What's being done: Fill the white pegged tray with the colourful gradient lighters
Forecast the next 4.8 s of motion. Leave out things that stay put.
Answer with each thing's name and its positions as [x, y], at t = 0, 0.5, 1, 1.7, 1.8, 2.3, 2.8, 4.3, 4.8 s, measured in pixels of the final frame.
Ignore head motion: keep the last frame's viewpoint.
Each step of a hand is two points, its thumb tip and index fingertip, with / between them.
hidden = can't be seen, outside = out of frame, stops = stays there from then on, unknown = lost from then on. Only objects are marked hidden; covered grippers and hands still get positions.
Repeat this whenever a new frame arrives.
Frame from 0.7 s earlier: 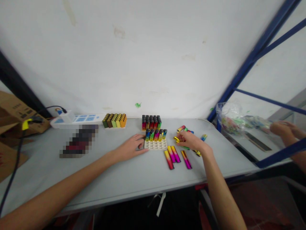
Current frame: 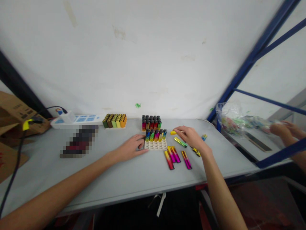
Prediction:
gold gradient lighter: [175, 133] [170, 137] [166, 136] stops
green-yellow gradient lighter: [180, 142] [180, 142] [180, 142] [180, 142] [180, 142] [177, 136] [153, 138] [148, 139] [148, 137]
right hand: [175, 131]/[173, 133] [168, 136]/[169, 133] [166, 136]/[166, 133] [176, 135]/[176, 133] [180, 138]/[180, 137] [178, 140]/[179, 138] [154, 141]/[154, 137] [148, 141]/[151, 137] [150, 139]/[150, 137]

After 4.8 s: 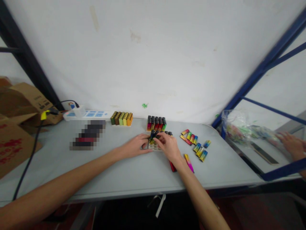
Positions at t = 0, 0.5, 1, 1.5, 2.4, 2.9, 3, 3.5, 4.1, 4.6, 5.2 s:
blue gradient lighter: hidden hidden hidden hidden [191, 143] [190, 139] [190, 136] [174, 133] [156, 138] stops
right hand: [154, 139]/[155, 137] [154, 141]/[151, 133] [168, 135]/[165, 133] [195, 137]/[197, 133] [193, 140]/[190, 136] [191, 142]/[192, 140] [190, 140]/[191, 139] [175, 139]/[172, 130] [159, 140]/[158, 137] [158, 140]/[156, 135] [184, 139]/[184, 136]

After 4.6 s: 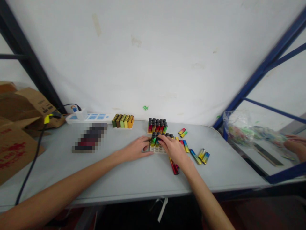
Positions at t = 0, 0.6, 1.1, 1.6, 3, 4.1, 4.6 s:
blue-yellow gradient lighter: hidden [186, 145] [184, 138] [169, 139] [162, 140] stops
right hand: [160, 143]/[157, 137] [186, 141]/[186, 138] [182, 140]/[182, 137] [168, 141]/[170, 139] [159, 141]/[164, 139] [182, 142]/[181, 141] [177, 152]/[174, 143]

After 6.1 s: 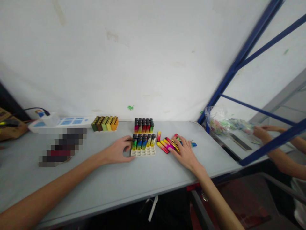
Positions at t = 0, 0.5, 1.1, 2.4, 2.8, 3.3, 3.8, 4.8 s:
white pegged tray: [143, 151] [139, 151] [146, 148] [139, 143] [144, 142] [145, 145] [148, 150] [149, 150]
red-orange gradient lighter: [159, 137] [160, 135] [166, 137] hidden hidden [164, 135] [165, 133] [153, 142]
red-gold gradient lighter: [163, 148] [161, 146] [169, 151] stops
magenta-gold gradient lighter: [166, 146] [169, 146] [172, 147] [172, 147] [172, 147] [172, 147] [172, 147] hidden
left hand: [134, 157]/[126, 153] [128, 156]/[120, 153] [138, 155]/[128, 153] [130, 149]/[120, 145] [135, 146]/[125, 144] [138, 151]/[128, 147] [140, 157]/[131, 151] [141, 158]/[132, 153]
right hand: [171, 149]/[172, 139] [156, 147]/[155, 138] [180, 139]/[178, 137] [148, 131]/[142, 128] [153, 132]/[144, 125] [163, 136]/[162, 133] [164, 134]/[164, 131] [154, 142]/[154, 139]

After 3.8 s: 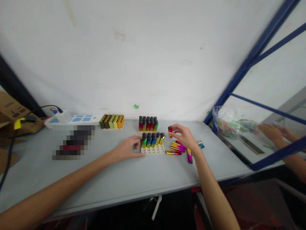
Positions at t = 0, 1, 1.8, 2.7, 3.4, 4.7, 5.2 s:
red-orange gradient lighter: [170, 132] [158, 141] stops
pink gradient lighter: hidden hidden hidden [178, 143] [178, 141] [167, 138] [164, 140]
right hand: [169, 134]/[169, 130] [159, 141]/[159, 138] [161, 140]/[161, 141] [177, 149]/[175, 146] [175, 144]/[178, 144] [166, 141]/[166, 140] [161, 141]/[167, 141]

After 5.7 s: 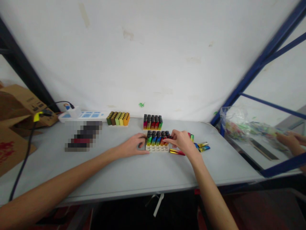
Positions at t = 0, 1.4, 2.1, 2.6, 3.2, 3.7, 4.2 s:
blue-gold gradient lighter: hidden [204, 144] [201, 144] [194, 138] [166, 141] [150, 143] [149, 143]
right hand: [163, 140]/[171, 141] [207, 147]/[206, 141] [201, 150]/[201, 147] [197, 135]/[195, 136] [166, 138]/[167, 138] [148, 141]/[155, 141] [147, 142]/[155, 142]

